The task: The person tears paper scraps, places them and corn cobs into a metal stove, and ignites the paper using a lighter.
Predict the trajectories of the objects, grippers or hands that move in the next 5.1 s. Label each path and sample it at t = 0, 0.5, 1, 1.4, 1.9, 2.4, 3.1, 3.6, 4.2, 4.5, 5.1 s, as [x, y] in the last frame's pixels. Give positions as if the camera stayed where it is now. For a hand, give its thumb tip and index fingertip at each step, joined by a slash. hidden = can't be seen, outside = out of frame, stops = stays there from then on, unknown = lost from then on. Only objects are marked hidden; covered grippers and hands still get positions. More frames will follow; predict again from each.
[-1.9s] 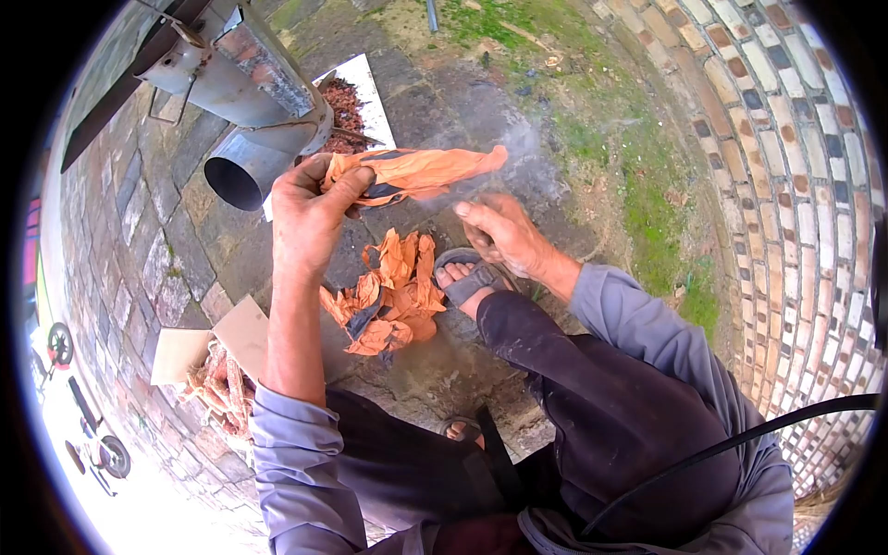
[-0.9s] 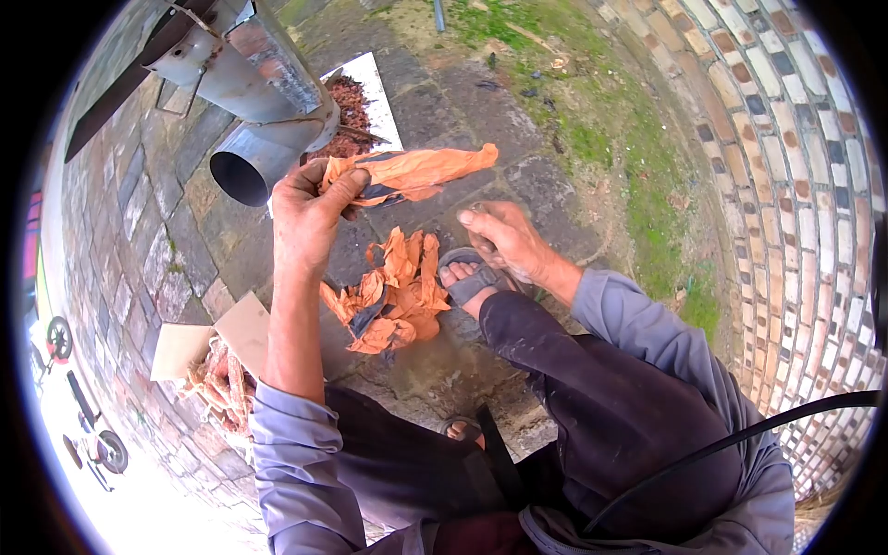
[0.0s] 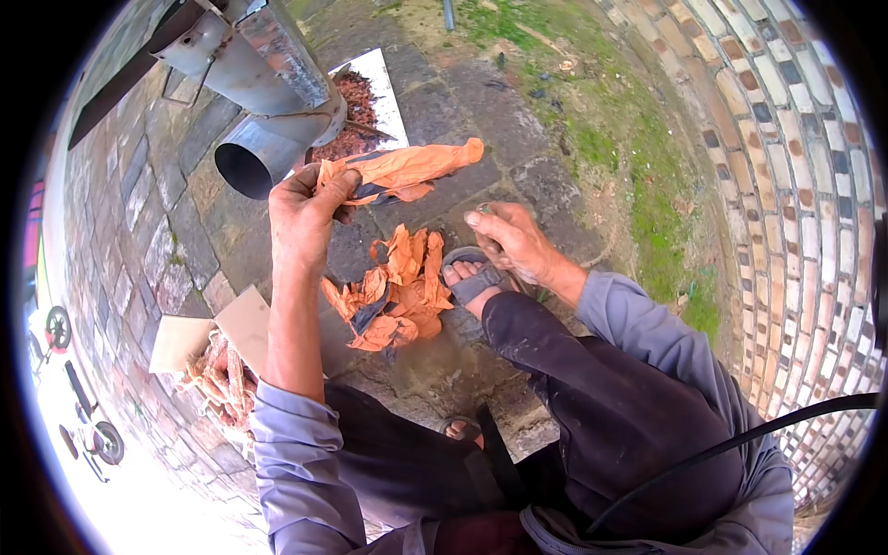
long orange paper bunch: [397, 169] [390, 169] [312, 212] [202, 236] [228, 182] [233, 172] [242, 158] [230, 169] [240, 156] stops
left hand: [352, 173]/[352, 179] [344, 175]/[343, 178] [254, 235]/[257, 229] [168, 273]/[174, 268] [209, 199]/[211, 203] [217, 188]/[219, 188] [231, 167]/[235, 177] [213, 177]/[226, 184] [230, 166]/[233, 173] stops
right hand: [470, 216]/[487, 235] [472, 218]/[487, 236] [477, 214]/[495, 237] [473, 218]/[491, 241] [471, 226]/[491, 248] [493, 247]/[514, 268] [480, 261]/[507, 279] [487, 257]/[512, 277] [487, 255]/[512, 274] [495, 246]/[521, 267] [487, 249]/[517, 269]

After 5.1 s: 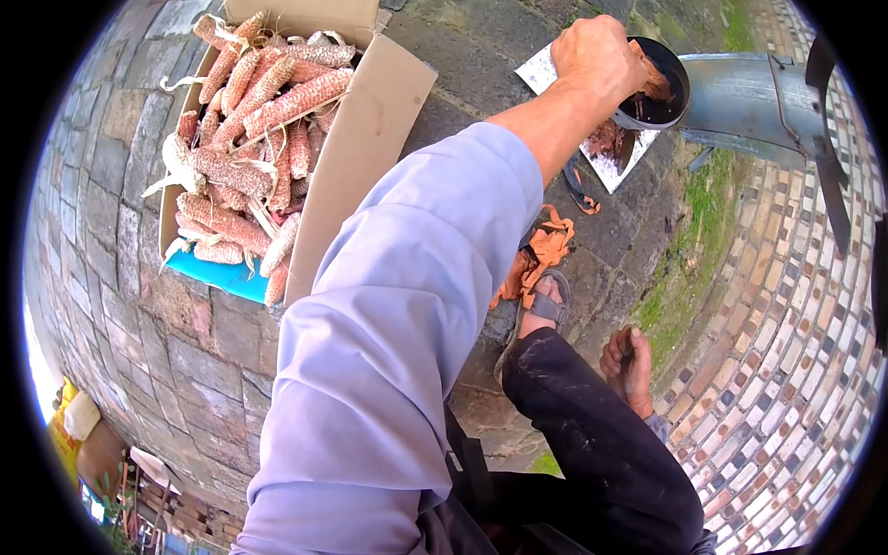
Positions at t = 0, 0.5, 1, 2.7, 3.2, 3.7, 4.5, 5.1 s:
long orange paper bunch: [652, 75] [652, 76] [650, 75] [650, 78] [654, 80] [666, 94] [631, 79] [631, 79]
left hand: [636, 56]/[614, 51] [635, 47]/[608, 44] [634, 49]/[609, 43] [634, 46]/[607, 46] [645, 73]/[628, 68] [651, 90]/[642, 80] [581, 162]/[567, 138] [558, 246]/[566, 230]
right hand: [637, 326]/[626, 350] [639, 337]/[631, 359] [637, 336]/[627, 359] [634, 337]/[623, 360] [634, 337]/[623, 360] [631, 337]/[621, 360] [623, 324]/[610, 346] [608, 279]/[605, 268]

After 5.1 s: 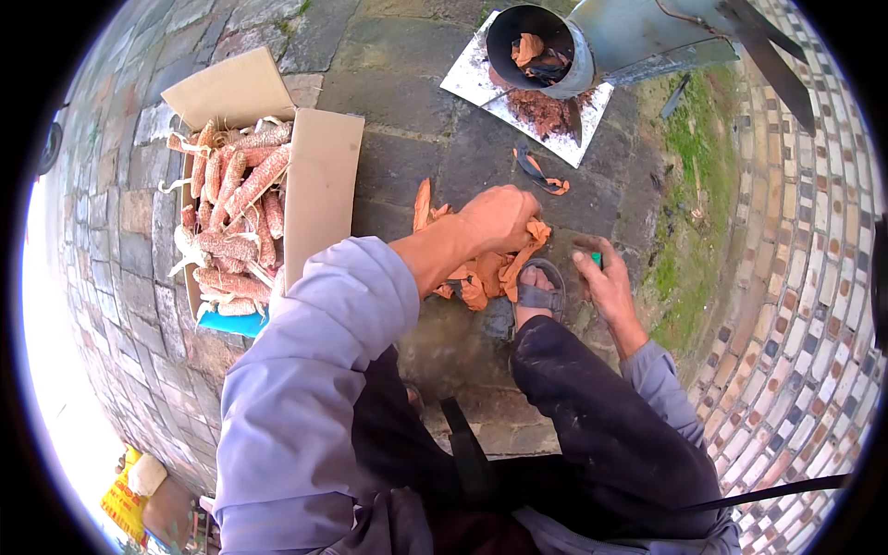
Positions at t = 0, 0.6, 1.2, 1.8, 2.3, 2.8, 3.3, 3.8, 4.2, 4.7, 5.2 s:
crumpled orange paper scraps: [529, 240] [526, 202] [558, 200] [576, 210] [604, 193] [593, 196] [562, 187] [513, 52] [542, 40] [551, 46] [554, 52]
green lighter: [595, 259] [541, 262] [594, 219] [617, 218] [623, 221] [615, 225] [591, 216] [591, 244] [600, 257] stops
left hand: [518, 235]/[526, 217] [534, 205]/[512, 187] [541, 192]/[520, 170] [569, 194]/[556, 185] [589, 199]/[565, 179] [572, 207]/[551, 202] [537, 220]/[523, 210] [486, 73]/[466, 81] [541, 50]/[506, 51] [551, 55]/[536, 50] [546, 57]/[545, 45]
right hand: [578, 254]/[578, 244] [534, 270]/[546, 255] [566, 211]/[568, 214] [583, 209]/[598, 195] [594, 211]/[599, 195] [594, 214]/[588, 201] [572, 204]/[566, 205] [579, 227]/[559, 229] [589, 242]/[571, 246] [594, 252]/[578, 255] [589, 257]/[577, 257]

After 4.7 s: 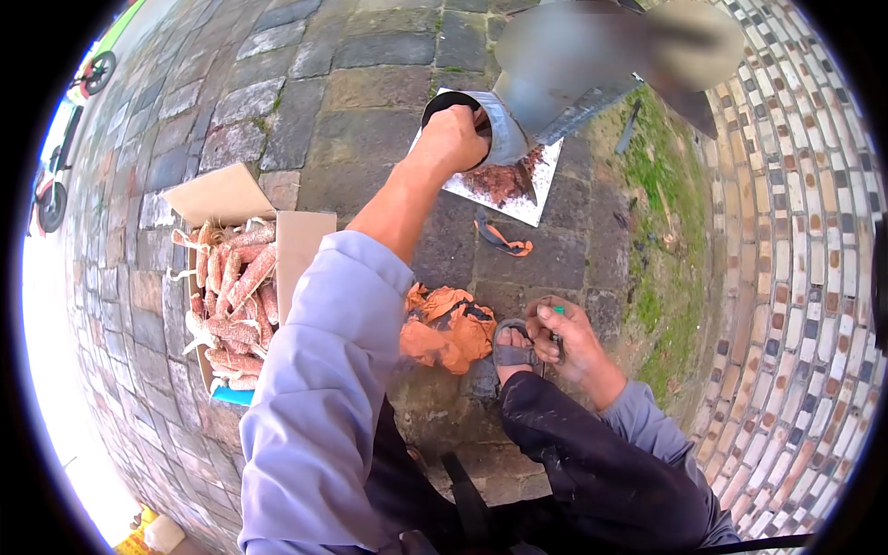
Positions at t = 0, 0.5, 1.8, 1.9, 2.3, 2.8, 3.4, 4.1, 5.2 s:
green lighter: [559, 315] [556, 314] [548, 322] [547, 321] [536, 311] [505, 313] [505, 324] [500, 317] [442, 322]
thick reddish corn cob: [253, 276] [253, 276] [253, 276] [253, 276] [253, 276] [253, 276] [259, 265] [238, 259] [378, 292]
slender reddish corn cob: [230, 279] [230, 279] [230, 279] [230, 279] [230, 279] hidden hidden hidden [353, 310]
left hand: [482, 130]/[469, 128] [474, 136]/[473, 123] [484, 136]/[487, 129] [480, 138]/[485, 128] [347, 203]/[350, 182] [246, 274]/[238, 243] [256, 269]/[247, 258] [239, 268]/[226, 254] [345, 297]/[344, 267]
right hand: [543, 308]/[532, 313] [540, 313]/[533, 314] [534, 325]/[534, 321] [534, 326]/[534, 320] [524, 319]/[529, 310] [491, 324]/[500, 311] [489, 334]/[500, 319] [484, 328]/[493, 309] [399, 351]/[418, 291]

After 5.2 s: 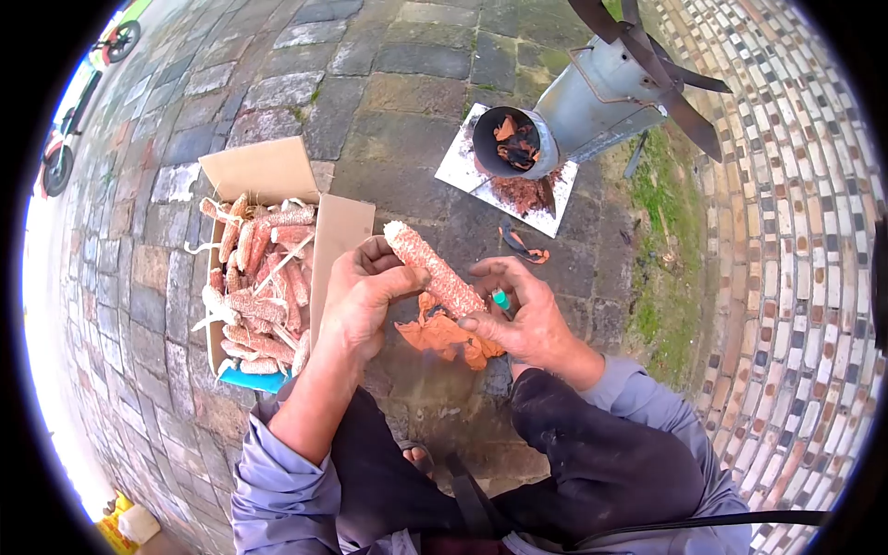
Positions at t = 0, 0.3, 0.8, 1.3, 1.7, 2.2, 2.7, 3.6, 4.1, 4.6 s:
green lighter: [501, 298] [513, 298] [800, 122] [728, 54] [688, 47] [701, 55] [571, 310] [818, 104] [682, 53] [708, 142]
thick reddish corn cob: [434, 272] [466, 262] [711, 67] [687, 65] [669, 65] [601, 101] [521, 151] stops
slender reddish corn cob: [420, 282] [445, 281] [469, 289] [454, 293] [460, 295] [463, 295] [483, 295] [727, 73] [654, 63] hidden
left hand: [417, 268]/[410, 244] [449, 283]/[441, 248] [443, 264]/[436, 243] [434, 265]/[426, 243] [448, 266]/[440, 241] [455, 263]/[449, 244] [450, 259]/[451, 235] [455, 260]/[463, 219] [454, 252]/[458, 228] [470, 272]/[475, 253]
right hand: [462, 322]/[478, 271] [476, 316]/[486, 283] [756, 124]/[761, 89] [720, 74]/[718, 43] [684, 69]/[679, 38] [694, 79]/[686, 45] [549, 328]/[544, 279] [775, 100]/[775, 79] [662, 67]/[671, 47] [675, 153]/[682, 121]

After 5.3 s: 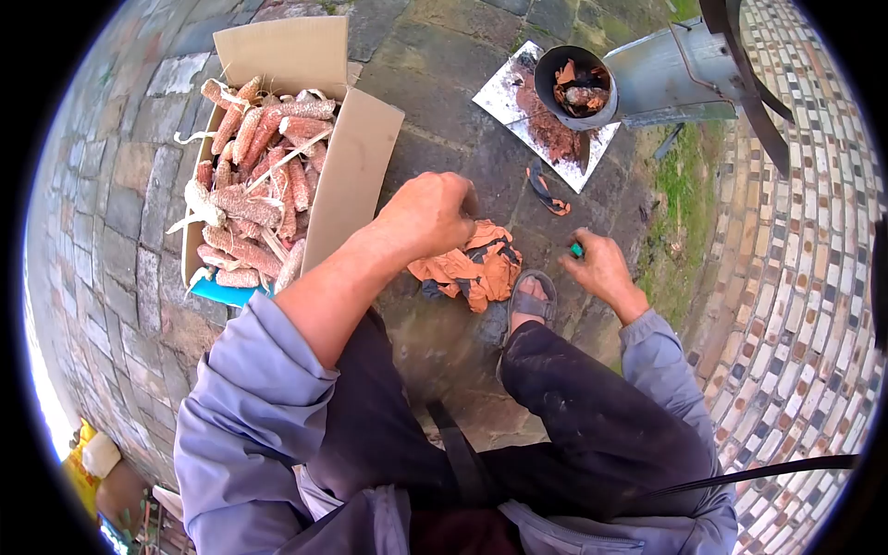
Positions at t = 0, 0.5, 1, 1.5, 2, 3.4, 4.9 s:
narrow orange and black paper strip: [545, 191] [544, 196] [533, 167] [563, 83] hidden hidden hidden
green lighter: [576, 250] [551, 211] [551, 189] [575, 220] [586, 247] [554, 261] [553, 234]
dry yellowish corn husk: [248, 92] [248, 92] [248, 92] [248, 92] [248, 92] [251, 92] [526, 218]
left hand: [465, 225]/[464, 212] [442, 229]/[438, 212] [507, 218]/[499, 195] [533, 110]/[526, 106] [563, 92]/[564, 84] [269, 132]/[266, 105] [501, 252]/[503, 234]
right hand: [566, 260]/[576, 246] [550, 218]/[559, 205] [522, 189]/[519, 192] [549, 218]/[545, 216] [564, 248]/[561, 245] [535, 268]/[541, 257] [533, 235]/[528, 220]

